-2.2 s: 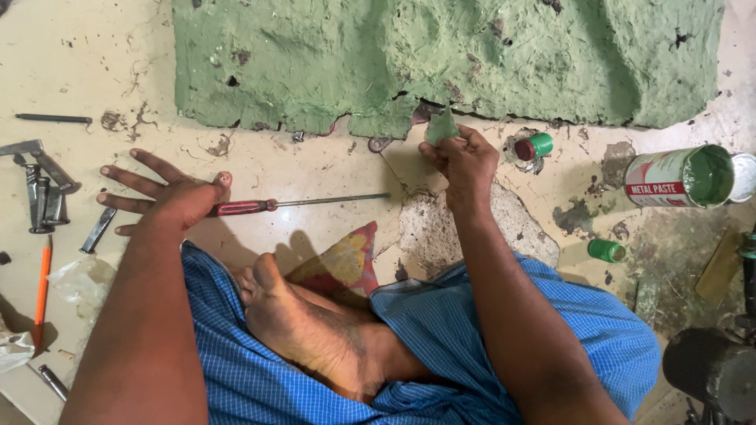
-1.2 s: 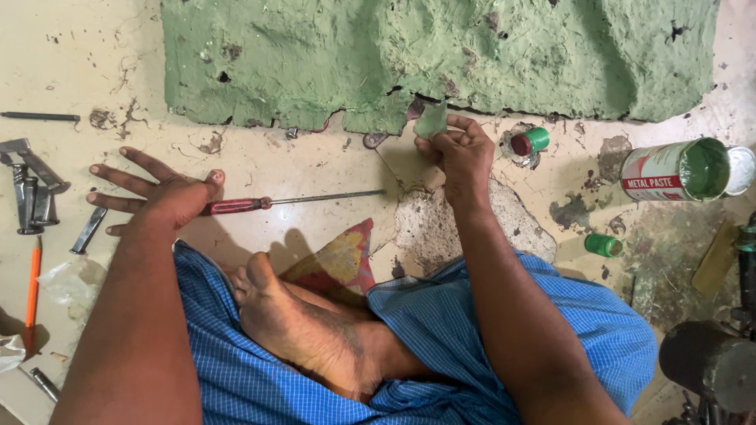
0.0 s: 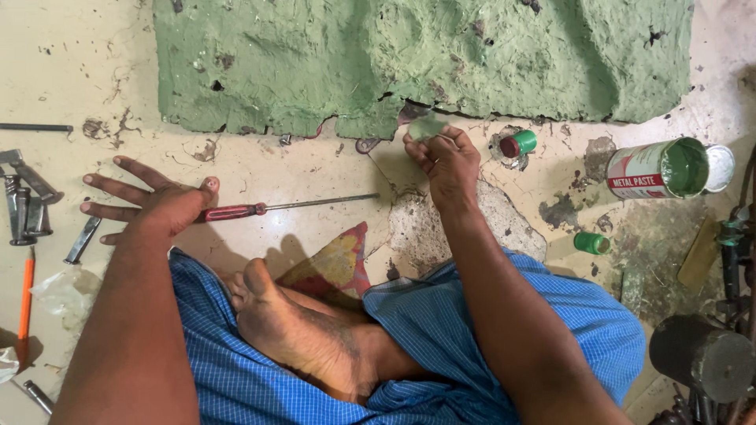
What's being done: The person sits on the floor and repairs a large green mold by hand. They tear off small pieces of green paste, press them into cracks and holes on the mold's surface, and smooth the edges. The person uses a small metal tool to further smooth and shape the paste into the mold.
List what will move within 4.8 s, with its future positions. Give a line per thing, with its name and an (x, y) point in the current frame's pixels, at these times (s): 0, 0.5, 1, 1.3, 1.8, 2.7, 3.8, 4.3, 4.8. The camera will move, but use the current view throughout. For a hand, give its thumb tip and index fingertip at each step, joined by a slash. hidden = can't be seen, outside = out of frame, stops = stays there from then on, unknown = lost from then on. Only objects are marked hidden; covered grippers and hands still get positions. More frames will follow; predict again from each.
right hand: (431, 137)/(437, 127) (430, 129)/(433, 128) (428, 128)/(435, 118) (422, 124)/(426, 114) (422, 122)/(427, 110) (423, 123)/(432, 113) (424, 124)/(431, 112) (428, 121)/(432, 108) (429, 119)/(433, 111)

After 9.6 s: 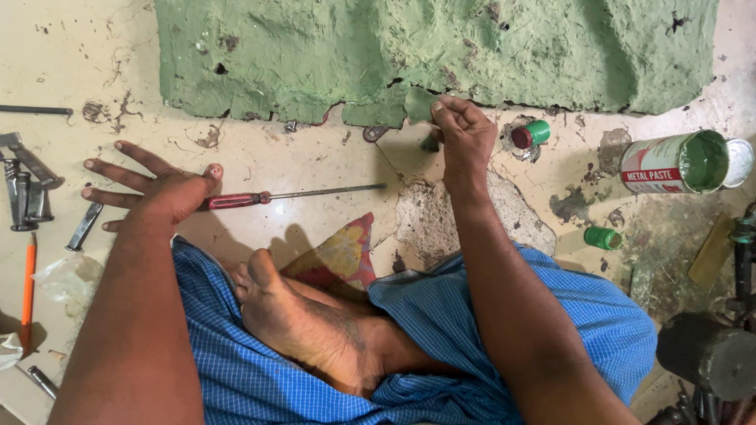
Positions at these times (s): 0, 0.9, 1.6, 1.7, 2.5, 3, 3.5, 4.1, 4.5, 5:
small flat green mold fragment: (421, 105) (428, 102) (428, 105) (425, 108) (426, 103) (428, 106) (423, 117) (424, 120) stops
right hand: (439, 105)/(441, 98) (444, 112)/(448, 105) (445, 115)/(452, 96) (442, 121)/(449, 93) (426, 117)/(440, 104) (430, 115)/(439, 104) (428, 122)/(428, 118) (430, 122)/(430, 111) (432, 128)/(438, 117) (439, 127)/(449, 113)

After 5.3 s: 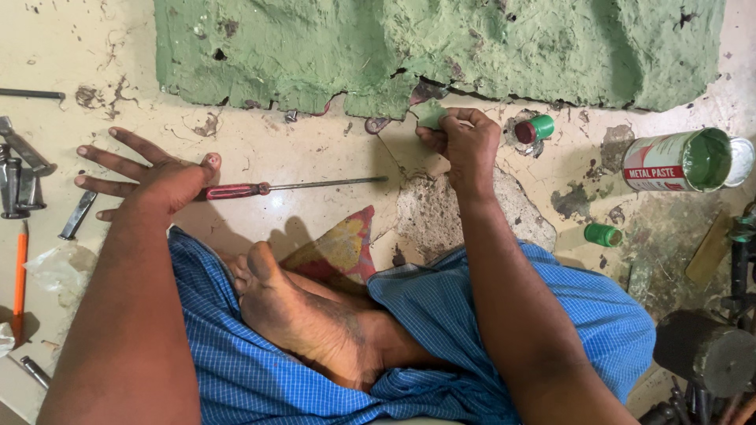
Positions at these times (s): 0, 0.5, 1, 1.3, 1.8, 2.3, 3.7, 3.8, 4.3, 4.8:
small flat green mold fragment: (429, 114) (427, 133) (341, 215) (349, 210) (362, 214) stops
left hand: (221, 160)/(109, 130) (223, 151)/(109, 123) (226, 146)/(109, 117) (241, 165)/(143, 140) (241, 196)/(217, 166) (318, 235)/(316, 214) (341, 387)/(304, 360) (336, 386)/(299, 357) (323, 355)/(289, 317) (337, 328)/(306, 297)
right hand: (447, 117)/(444, 114) (451, 130)/(443, 126) (369, 207)/(366, 190) (377, 221)/(375, 192) (640, 312)/(681, 294) (582, 359)/(587, 333) (316, 308)/(302, 269) (318, 306)/(299, 269) (327, 239)/(298, 247) (343, 198)/(319, 214)

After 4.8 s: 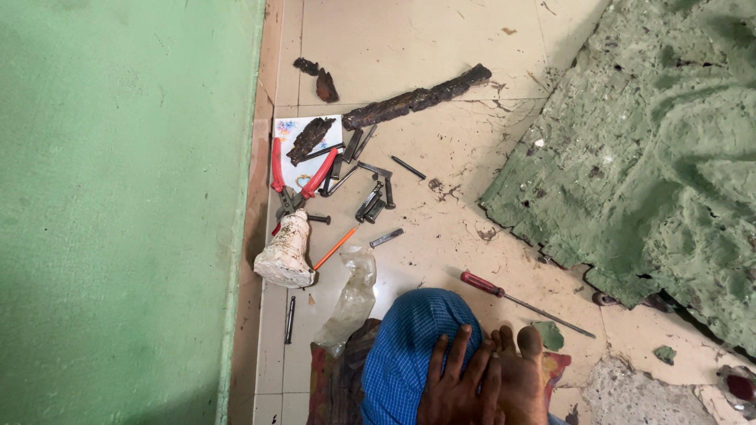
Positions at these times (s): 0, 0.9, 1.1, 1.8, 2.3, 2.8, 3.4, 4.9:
left hand: (502, 404)/(493, 363) (499, 409)/(496, 364) (495, 412)/(492, 364) (493, 414)/(489, 365) (506, 402)/(500, 356) (499, 385)/(497, 351) (490, 396)/(484, 357) (501, 407)/(499, 363)
right hand: (530, 336)/(507, 335) (530, 339)/(502, 335) (543, 369)/(518, 358) outside/(566, 421) outside/(568, 404) outside/(564, 405) outside outside

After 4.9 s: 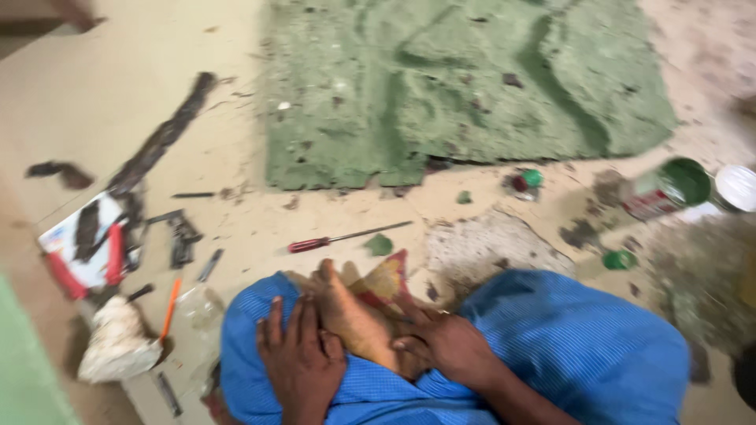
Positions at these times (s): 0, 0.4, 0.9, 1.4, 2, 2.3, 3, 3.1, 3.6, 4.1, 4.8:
long green and dark brown strip: (163, 135) (163, 135) (176, 124) (171, 120) (171, 94) (239, 64) (615, 214) (635, 217) (516, 264) (501, 246) (507, 237)
left hand: (326, 327)/(309, 296) (242, 246)/(229, 224) (152, 162)/(116, 135) (145, 162)/(128, 148) (136, 139)/(125, 132) (187, 140)/(184, 129) (508, 295)/(510, 272) (524, 304)/(519, 250) (500, 294)/(502, 256) (454, 263)/(465, 245) (480, 256)/(478, 240)
right hand: (400, 349)/(402, 316) (417, 326)/(423, 285) (393, 314)/(398, 286) (391, 309)/(397, 284) (398, 301)/(401, 277) (421, 284)/(425, 257) (589, 269)/(597, 237) (605, 267)/(613, 248) (520, 310)/(522, 284) (530, 328)/(536, 302) (553, 248)/(557, 251)

